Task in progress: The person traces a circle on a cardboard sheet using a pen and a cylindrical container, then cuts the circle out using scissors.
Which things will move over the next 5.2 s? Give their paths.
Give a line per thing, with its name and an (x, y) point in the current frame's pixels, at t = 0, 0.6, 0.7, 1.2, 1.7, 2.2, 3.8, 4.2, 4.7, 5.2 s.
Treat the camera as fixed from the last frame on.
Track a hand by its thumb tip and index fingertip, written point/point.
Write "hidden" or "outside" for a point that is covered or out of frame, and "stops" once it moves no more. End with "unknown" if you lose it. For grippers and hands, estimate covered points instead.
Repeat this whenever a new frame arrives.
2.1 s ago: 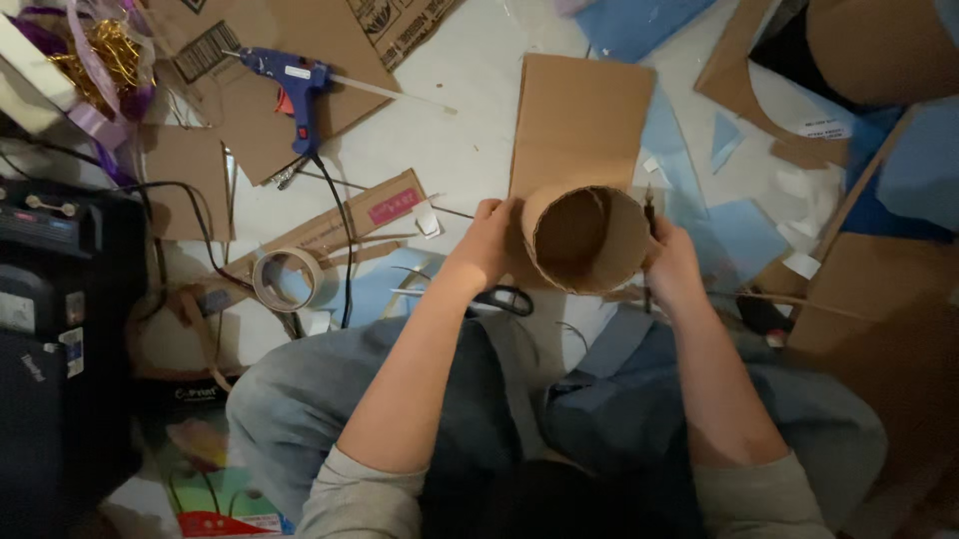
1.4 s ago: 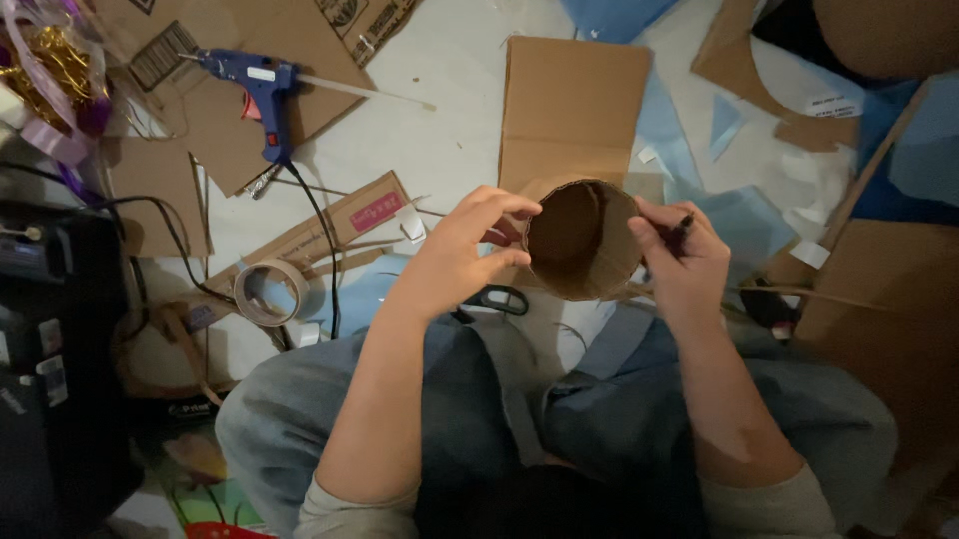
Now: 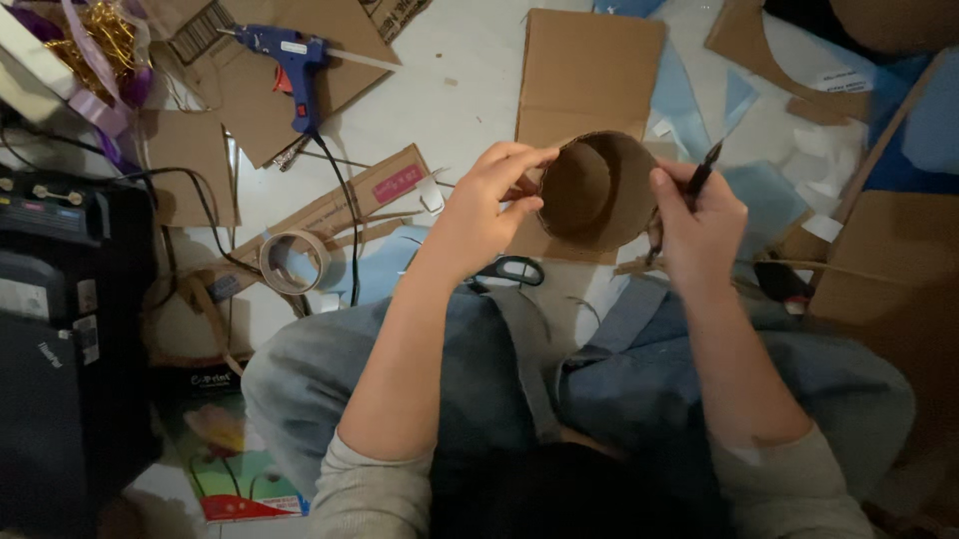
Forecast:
short open cardboard cylinder: (595, 190) (591, 189) (590, 189) (585, 178) (589, 187) (596, 199) (566, 203) (542, 206) (561, 207) (576, 213)
black pen: (695, 183) (680, 186) (679, 185) (674, 183) (772, 173) (700, 208) hidden hidden (666, 274) (663, 268)
left hand: (542, 207)/(559, 160) (593, 249)/(592, 143) (595, 254)/(590, 143) (656, 235)/(650, 149) (644, 236)/(649, 163) (645, 244)/(654, 173) (631, 252)/(631, 179) (616, 257)/(613, 181) (621, 259)/(621, 184) (639, 255)/(639, 186)
right hand: (660, 186)/(661, 179) (656, 182)/(658, 166) (653, 187)/(657, 174) (648, 181)/(652, 186) (769, 158)/(798, 158) (688, 192)/(679, 176) (574, 291)/(569, 265) (544, 261)/(542, 230) (585, 271)/(589, 243) (627, 256)/(615, 267)

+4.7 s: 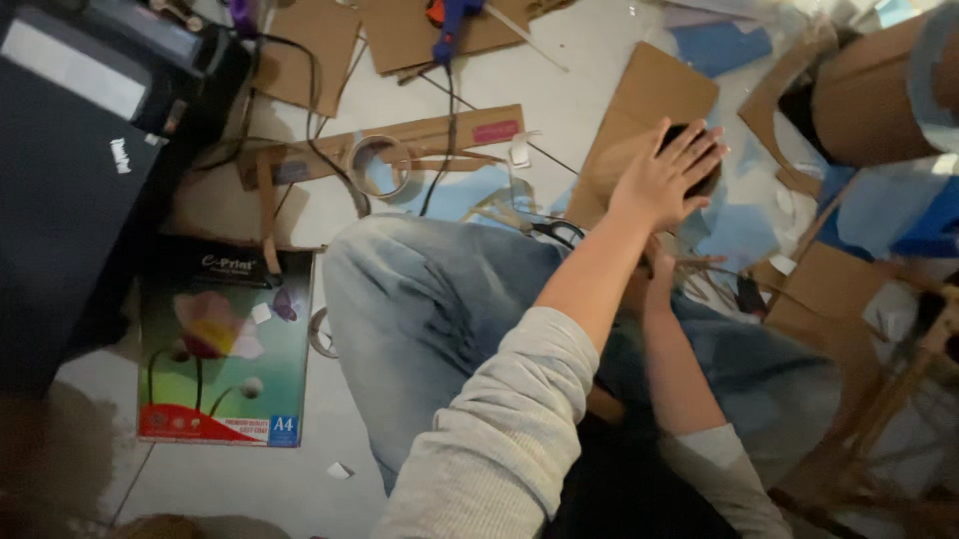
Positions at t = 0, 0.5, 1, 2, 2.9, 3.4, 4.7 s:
short open cardboard cylinder: (674, 165) (679, 172) (675, 171) (641, 173) (671, 162) (680, 167) (686, 165)
black pen: (692, 264) (705, 242) (821, 129) (609, 115) (740, 104) (738, 189) (662, 252)
left hand: (716, 209)/(727, 156) (721, 214)/(743, 158) (723, 212)/(741, 152) (713, 201)/(701, 174) (724, 209)/(742, 148) (732, 213)/(747, 156) (725, 219)/(737, 167)
right hand: (626, 251)/(632, 230) (687, 229)/(670, 239) (796, 132)/(806, 141) (590, 140)/(592, 150) (708, 119)/(719, 121) (719, 179)/(722, 172) (659, 249)/(665, 248)

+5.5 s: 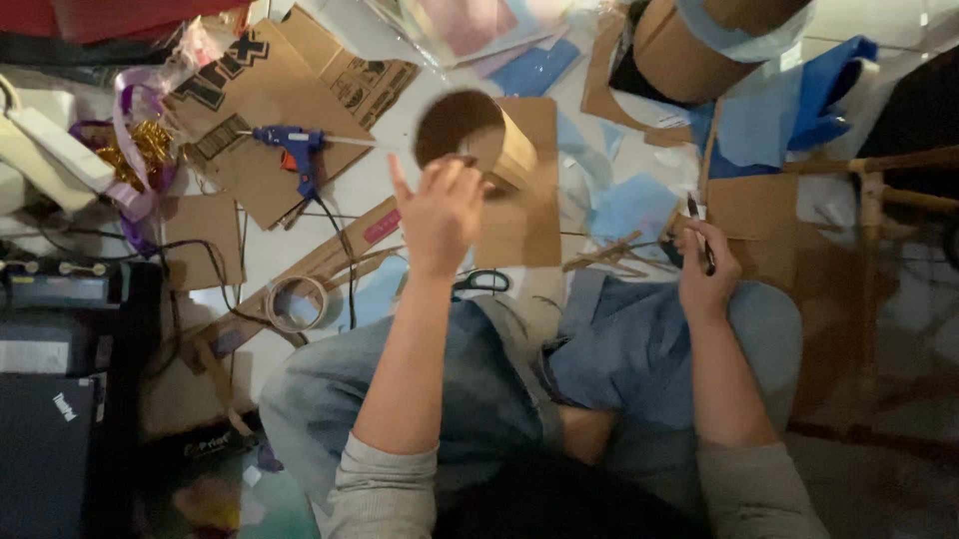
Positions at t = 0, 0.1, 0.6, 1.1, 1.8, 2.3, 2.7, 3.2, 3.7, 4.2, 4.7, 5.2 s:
short open cardboard cylinder: (472, 139) (419, 125) (398, 134) stops
rectangular cardboard sheet: (517, 186) (517, 186) (517, 186) (517, 186) (514, 181) (506, 97) (384, 73) (317, 88) (232, 88) (292, 80) (350, 74) (406, 79)
black pen: (700, 234) (688, 231) (632, 199) (644, 192) (619, 179) stops
black-handled scissors: (465, 283) (465, 283) (465, 283) (465, 283) (465, 283) (465, 283) (465, 283) (461, 293) (535, 242) (593, 251) (506, 318) (499, 312)
left hand: (488, 196)/(486, 192) (454, 182)/(450, 178) (432, 163)/(431, 164) (435, 159)/(434, 158) (506, 234)/(471, 237) (477, 195)/(456, 181) (376, 229)/(352, 195) (285, 237)/(249, 209) (232, 251)/(184, 226) (287, 258)/(251, 225) (270, 261)/(259, 228) (319, 257)/(304, 230)
right hand: (687, 242)/(687, 232) (679, 239)/(679, 232) (619, 205)/(620, 196) (627, 210)/(637, 183) (535, 279)/(543, 249) (490, 316)/(497, 301) (480, 307)/(483, 297) (470, 310)/(478, 295) (556, 271)/(559, 262) (555, 318)/(550, 283) (489, 389)/(485, 335) (467, 400)/(474, 343)

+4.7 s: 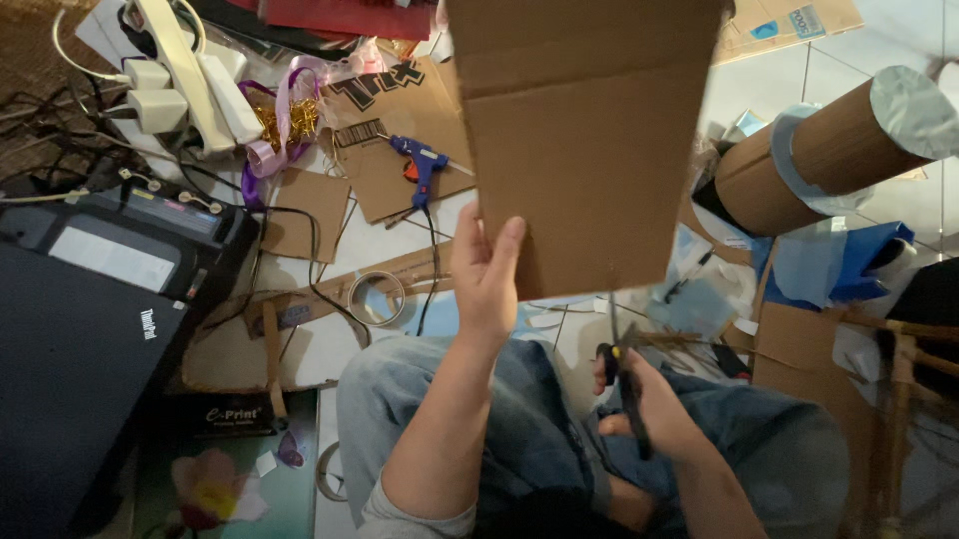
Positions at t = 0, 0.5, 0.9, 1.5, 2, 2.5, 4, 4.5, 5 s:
rectangular cardboard sheet: (581, 112) (631, 129) (619, 131) (606, 155) (580, 155) (594, 153) (602, 175) (589, 183) (598, 193)
black-handled scissors: (619, 359) (621, 350) (634, 344) (614, 359) (619, 341) (629, 330) (679, 338) (660, 353) (668, 353)
left hand: (513, 230)/(506, 201) (555, 239)/(546, 214) (563, 240)/(546, 213) (583, 248)/(552, 229) (572, 238)/(545, 224) (582, 241)/(554, 227) (611, 267)/(590, 259) (564, 235)/(544, 217) (583, 249)/(560, 230)
right hand: (604, 418)/(595, 370) (586, 422)/(592, 371) (588, 392)/(606, 373) (584, 418)/(592, 380) (582, 389)/(597, 380) (579, 375)/(598, 380) (611, 396)/(626, 366) (624, 403)/(643, 351) (624, 424)/(639, 346)

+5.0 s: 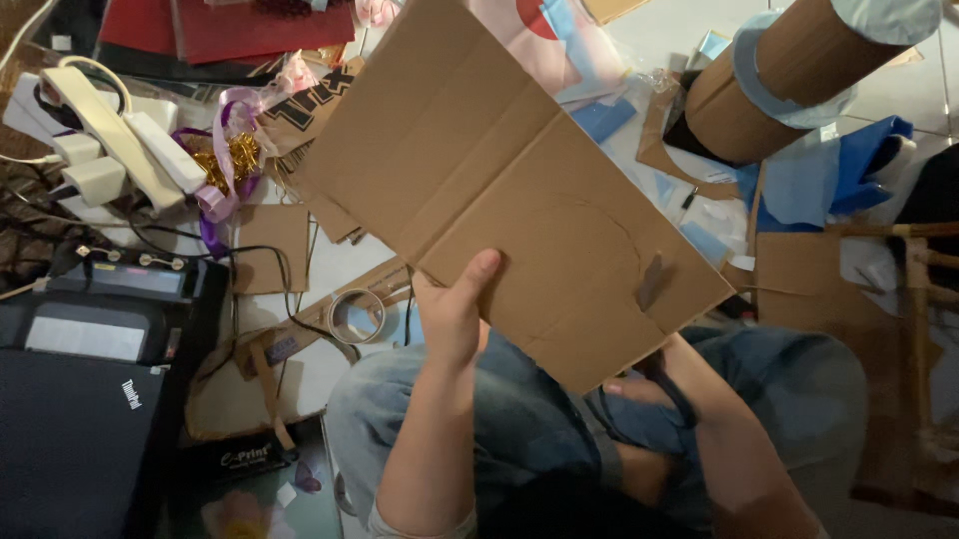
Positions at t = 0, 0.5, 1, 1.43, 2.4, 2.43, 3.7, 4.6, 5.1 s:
rectangular cardboard sheet: (502, 195) (495, 192) (508, 200) (508, 200) (513, 209) (513, 212) (523, 197) (516, 196) (504, 194)
black-handled scissors: (647, 322) (641, 335) (660, 319) (667, 314) (668, 306) (671, 303) (670, 298) stops
left hand: (503, 255)/(480, 237) (485, 242)/(469, 230) (511, 256)/(485, 233) (507, 260)/(486, 238) (499, 258)/(488, 256) (500, 258)/(487, 256) (546, 263)/(503, 234) (533, 266)/(487, 224) (529, 272)/(481, 226)
right hand: (613, 404)/(617, 320) (623, 417)/(616, 341) (616, 409)/(615, 319) (609, 387)/(614, 310) (631, 363)/(642, 314) (631, 363)/(642, 314) (642, 373)/(659, 340) (653, 369)/(671, 346) (615, 348)/(638, 327)

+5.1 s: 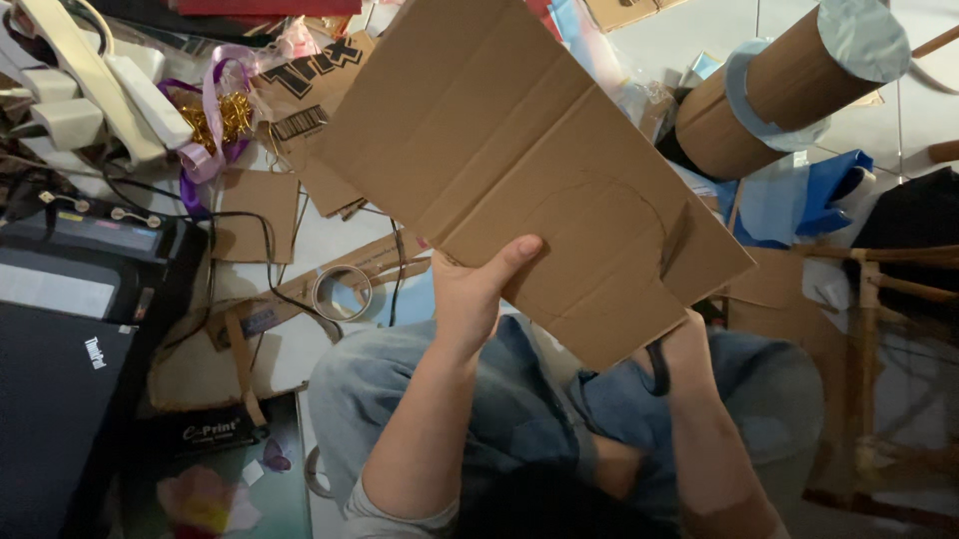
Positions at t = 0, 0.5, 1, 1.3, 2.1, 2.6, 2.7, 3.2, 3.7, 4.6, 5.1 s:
rectangular cardboard sheet: (527, 174) (532, 167) (472, 144) (445, 144) (524, 159) (534, 162) (537, 157) (562, 163) (568, 180) (572, 189) (567, 191)
black-handled scissors: (664, 292) (658, 291) (598, 356) (663, 353) (656, 326) (663, 310) (670, 313) (672, 316) (696, 309) (694, 312) (688, 315)
left hand: (546, 253)/(499, 205) (575, 261)/(517, 233) (523, 255)/(472, 234) (483, 245)/(432, 220) (563, 266)/(514, 241) (560, 260)/(524, 240) (563, 264)/(531, 237) (588, 283)/(565, 242) (589, 293)/(582, 264) (592, 285)/(568, 259) (592, 292)/(571, 258)
right hand: (608, 340)/(631, 321) (610, 336)/(632, 323) (576, 408)/(585, 371) (641, 420)/(639, 384) (649, 402)/(643, 393) (671, 383)/(657, 378) (678, 388)/(667, 382) (681, 388)/(674, 375) (654, 380)/(656, 353) (640, 371)/(662, 364) (638, 371)/(658, 367)

